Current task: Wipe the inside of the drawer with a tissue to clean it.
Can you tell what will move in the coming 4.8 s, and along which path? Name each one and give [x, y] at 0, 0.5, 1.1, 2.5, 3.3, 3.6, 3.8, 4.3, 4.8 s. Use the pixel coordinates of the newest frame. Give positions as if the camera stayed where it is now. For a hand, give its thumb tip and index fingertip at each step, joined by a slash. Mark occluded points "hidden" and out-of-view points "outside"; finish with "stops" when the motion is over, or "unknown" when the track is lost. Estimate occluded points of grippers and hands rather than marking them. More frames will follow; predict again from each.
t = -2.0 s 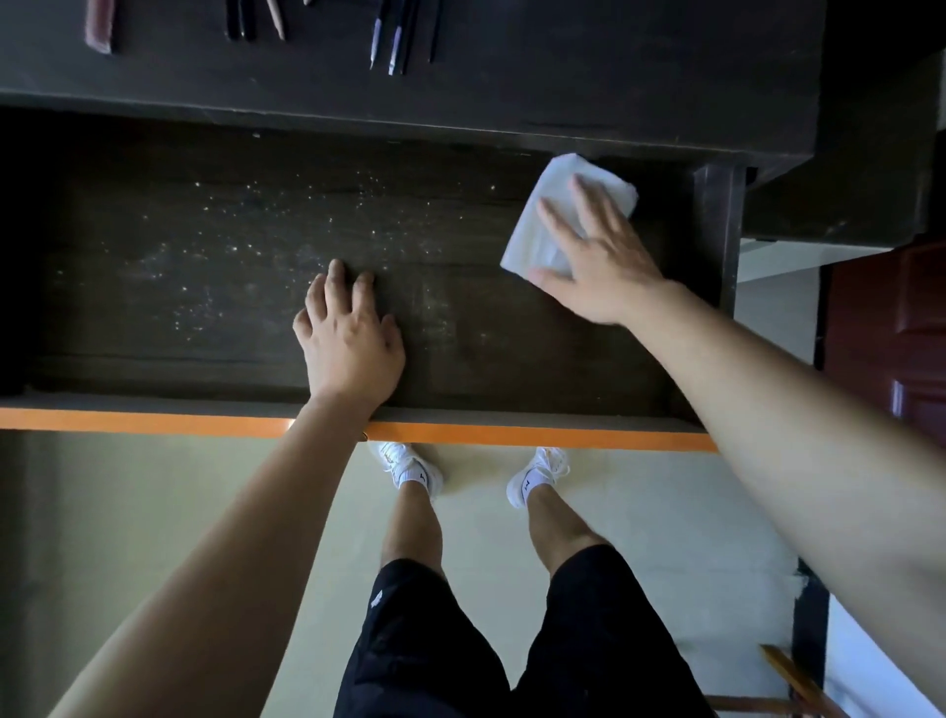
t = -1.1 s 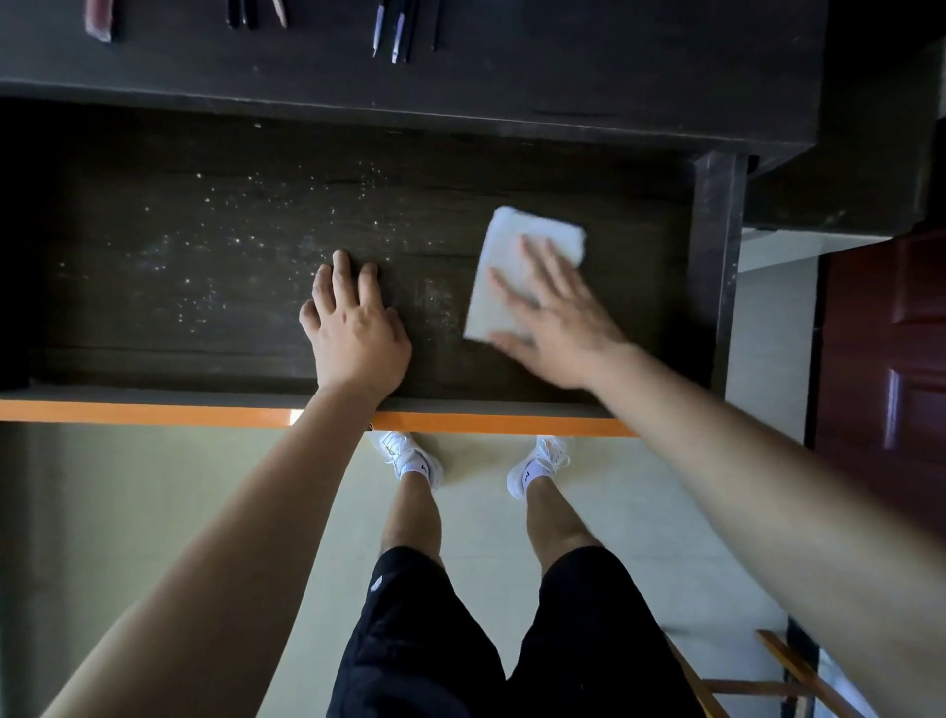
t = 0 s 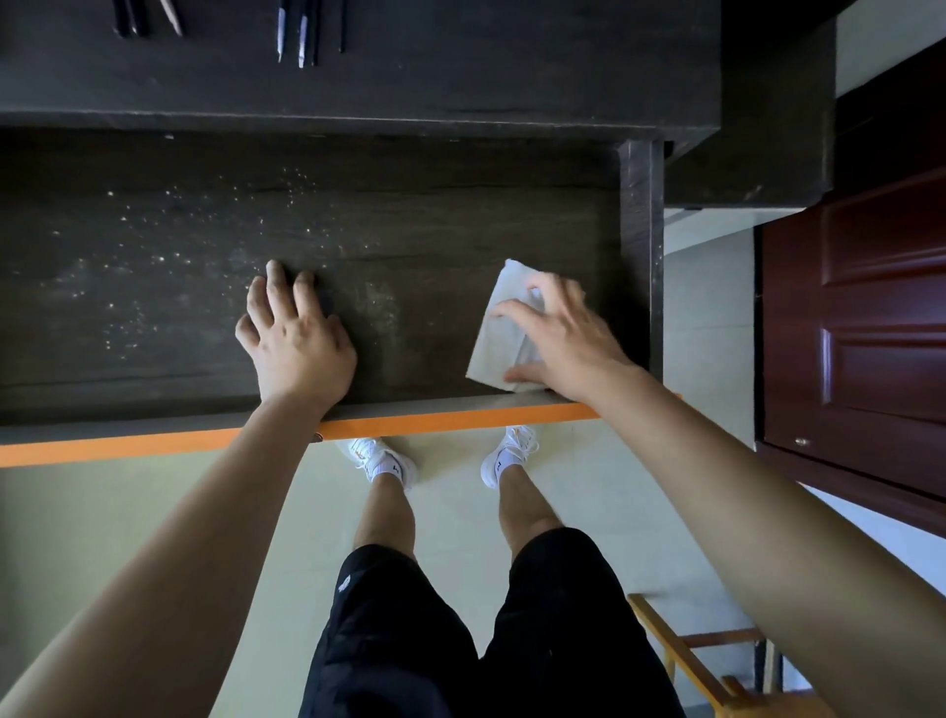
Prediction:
white tissue: [510, 326] [357, 317] [414, 216] [348, 216] [379, 320] [217, 264] [397, 196] [140, 192] [239, 203]
left hand: [333, 326]/[303, 281] [264, 332]/[259, 292] [199, 352]/[174, 312] [178, 342]/[115, 300] [188, 342]/[111, 295] [177, 339]/[107, 295] stops
right hand: [509, 375]/[499, 309] [355, 370]/[324, 311] [394, 266]/[403, 195] [333, 279]/[327, 205] [390, 381]/[361, 328] [229, 331]/[198, 264] [371, 253]/[383, 181] [143, 246]/[122, 164] [243, 261]/[221, 176]

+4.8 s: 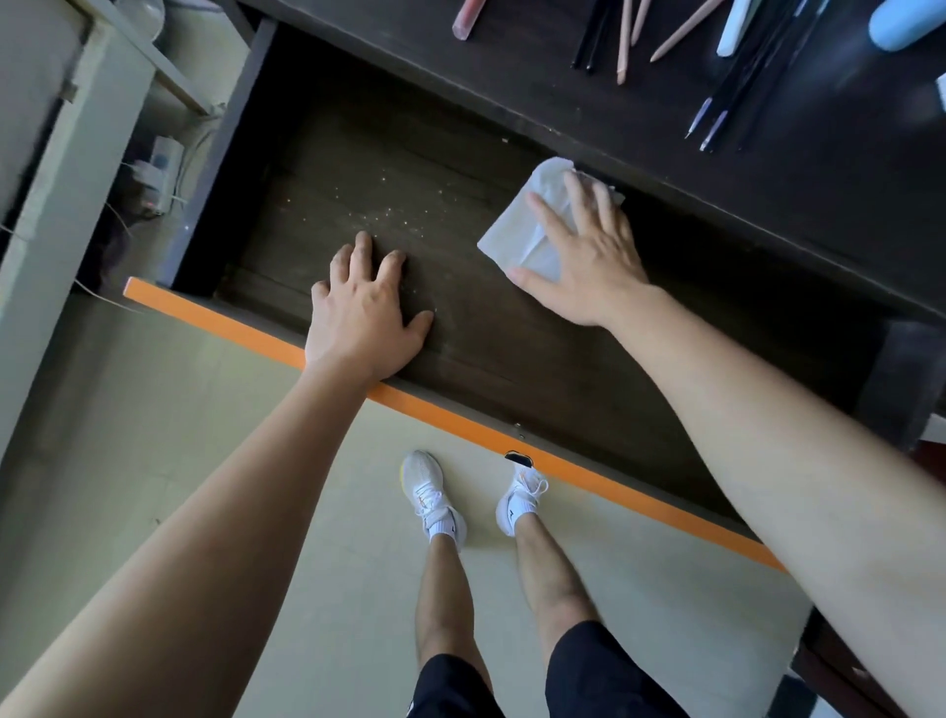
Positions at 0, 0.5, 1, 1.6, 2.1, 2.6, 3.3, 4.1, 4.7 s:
white tissue: [541, 222] [504, 244] [367, 195] [417, 188] [440, 270] [280, 241] [377, 302] [390, 311] [261, 259]
left hand: [430, 309]/[396, 248] [397, 279]/[363, 224] [261, 271]/[212, 225] [261, 260]/[221, 217] [262, 260]/[212, 219] [265, 261]/[207, 221] [264, 261]/[206, 223] [258, 262]/[170, 220] [268, 324]/[163, 284]
right hand: [517, 270]/[536, 193] [481, 306]/[489, 229] [349, 257]/[347, 180] [398, 251]/[398, 172] [438, 328]/[416, 274] [284, 300]/[254, 259] [385, 352]/[353, 308] [398, 360]/[364, 312] [267, 315]/[224, 272]

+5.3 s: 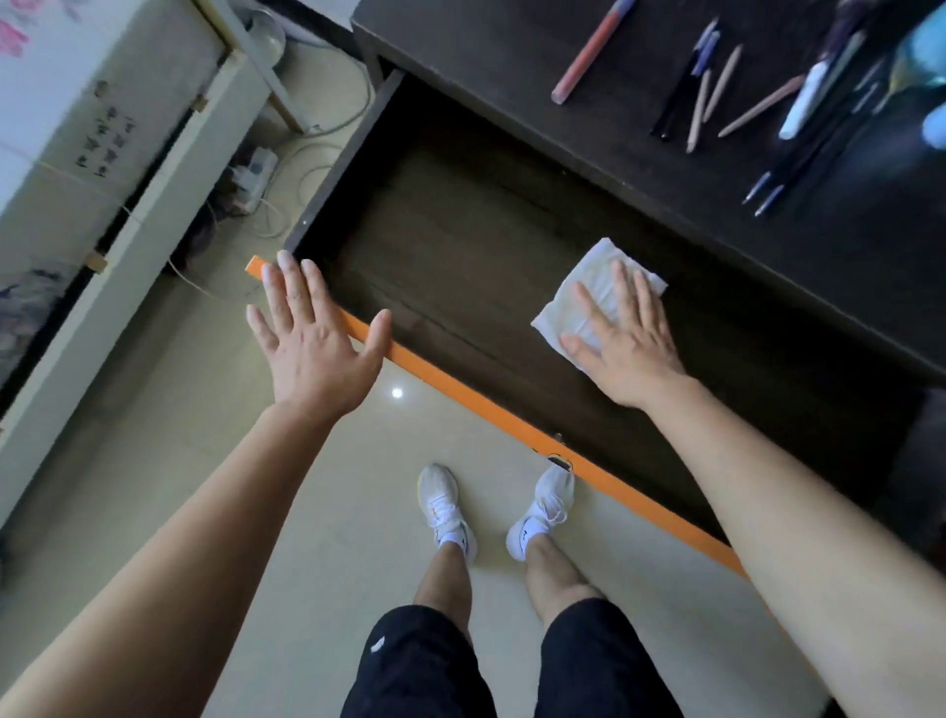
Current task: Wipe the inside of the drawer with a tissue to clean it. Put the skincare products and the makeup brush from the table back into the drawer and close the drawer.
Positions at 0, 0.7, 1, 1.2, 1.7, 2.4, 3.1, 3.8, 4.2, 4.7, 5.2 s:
white tissue: [594, 299] [765, 385] [638, 333] [751, 434] [710, 388] [769, 453] [831, 486] outside outside outside outside
left hand: [385, 309]/[304, 260] [579, 384]/[565, 306] [573, 386]/[562, 309] [576, 387]/[561, 309] [608, 372]/[617, 304] [645, 400]/[652, 354] [664, 404]/[689, 355] outside outside outside outside
right hand: [567, 336]/[579, 279] [720, 392]/[766, 358] [605, 368]/[624, 316] [716, 472]/[738, 419] [671, 424]/[700, 372] [720, 470]/[767, 429] [835, 493]/[837, 484] outside outside outside outside

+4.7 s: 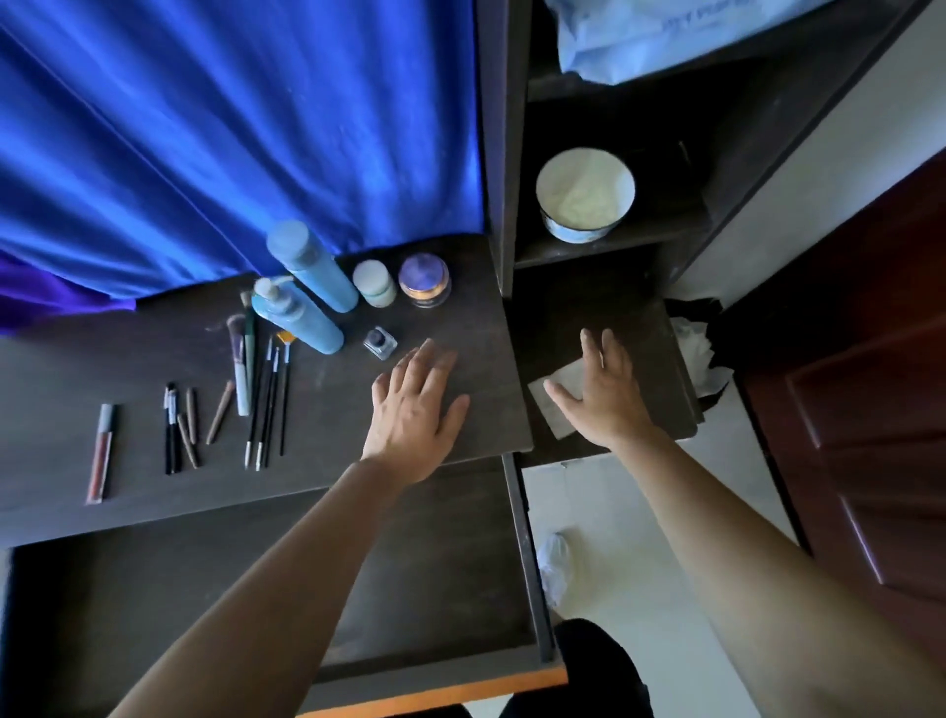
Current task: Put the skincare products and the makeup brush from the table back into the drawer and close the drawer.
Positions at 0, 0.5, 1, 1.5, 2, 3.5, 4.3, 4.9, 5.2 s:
blue pump bottle: [301, 317] [301, 317] [297, 315] [299, 371] [293, 536] [445, 608] [479, 593] stops
dark jar with shiny gold lid: [424, 280] [424, 280] [411, 281] [444, 343] [456, 503] [464, 480] stops
left hand: [461, 399]/[448, 355] [311, 388]/[242, 313] [322, 321]/[277, 293] [315, 371]/[284, 365] [308, 531]/[285, 522] [459, 572]/[441, 558] [471, 568]/[460, 526] [241, 431]/[193, 373] [276, 353]/[223, 302]
right hand: [549, 380]/[590, 328] [405, 385]/[450, 316] [397, 310]/[418, 243] [435, 369]/[439, 321] [440, 535]/[460, 482] [536, 572]/[530, 577] [536, 574]/[547, 544] [347, 412]/[382, 350] [308, 300]/[346, 237]

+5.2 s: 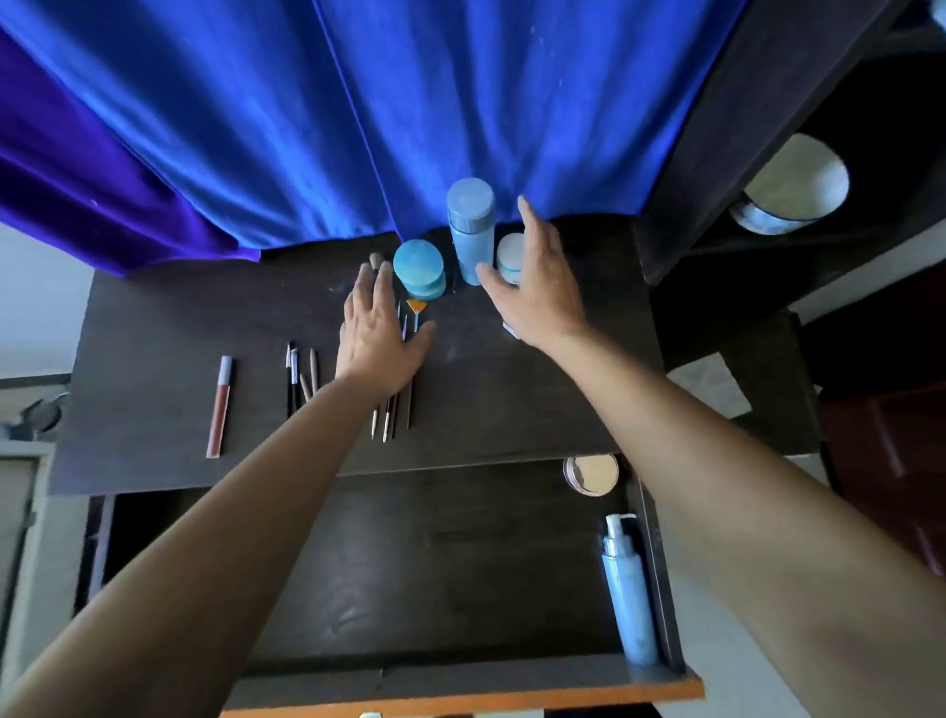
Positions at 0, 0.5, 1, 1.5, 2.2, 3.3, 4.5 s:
tall blue capped bottle: [471, 229] [469, 227] [551, 347] [558, 578] [586, 588] stops
round turquoise jar: [420, 268] [426, 264] [426, 392] [450, 564] [495, 531] [545, 476] [545, 476]
small square glass bottle: [511, 329] [511, 329] [511, 329] [511, 329] [511, 329] [511, 329] [626, 325]
left hand: [430, 320]/[379, 259] [443, 281]/[427, 238] [451, 414]/[422, 357] [465, 591]/[455, 538] [507, 550]/[498, 502] [535, 511]/[512, 472] [536, 281]/[530, 232]
right hand: [481, 266]/[527, 202] [458, 248]/[485, 201] [522, 369]/[568, 331] [537, 573]/[572, 542] [578, 605]/[654, 549] [575, 594]/[675, 554] [622, 334]/[616, 325]

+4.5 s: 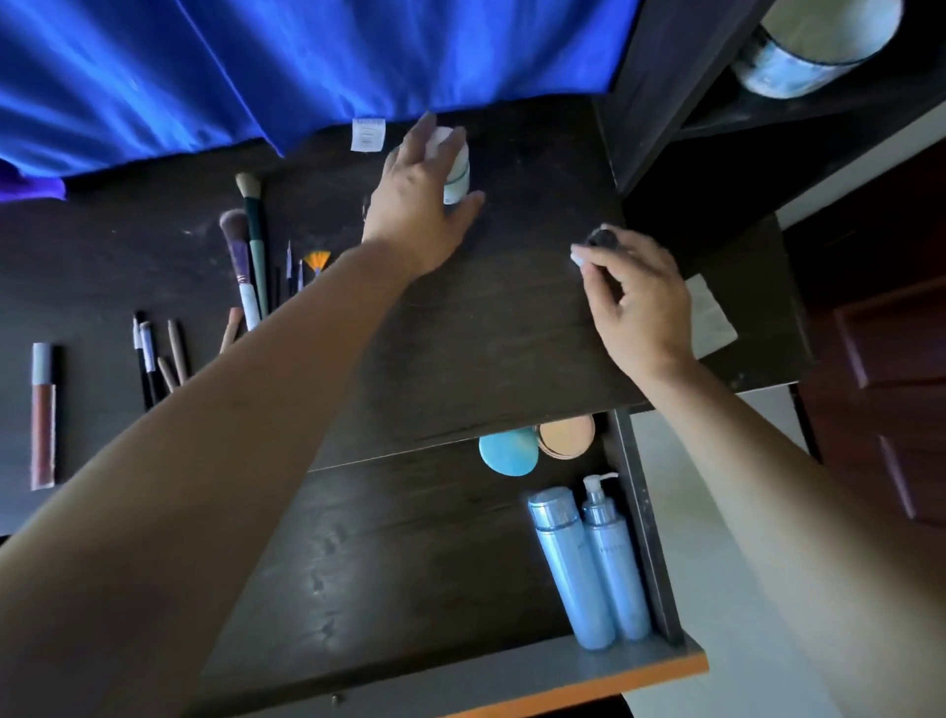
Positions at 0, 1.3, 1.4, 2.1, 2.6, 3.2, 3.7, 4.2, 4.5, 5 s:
small white jar: [451, 166] [464, 606] [480, 594] [445, 474] [447, 467] [445, 452] stops
small square glass bottle: [594, 247] [573, 590] [586, 584] [487, 514] [496, 507] [496, 507] [415, 481] [410, 446] stops
left hand: [471, 195]/[456, 125] [476, 631]/[464, 567] [490, 618]/[474, 556] [453, 496]/[428, 439] [433, 529]/[447, 467] [385, 545]/[371, 480] [424, 494]/[402, 463] [412, 490]/[390, 452] [309, 533]/[296, 496] [179, 420]/[136, 384]
right hand: [591, 259]/[581, 247] [556, 601]/[578, 553] [566, 596]/[595, 547] [483, 527]/[495, 489] [493, 562]/[517, 513] [465, 532]/[474, 486] [521, 458]/[540, 393] [518, 470]/[537, 395] [519, 457]/[535, 391] [264, 393]/[348, 321]

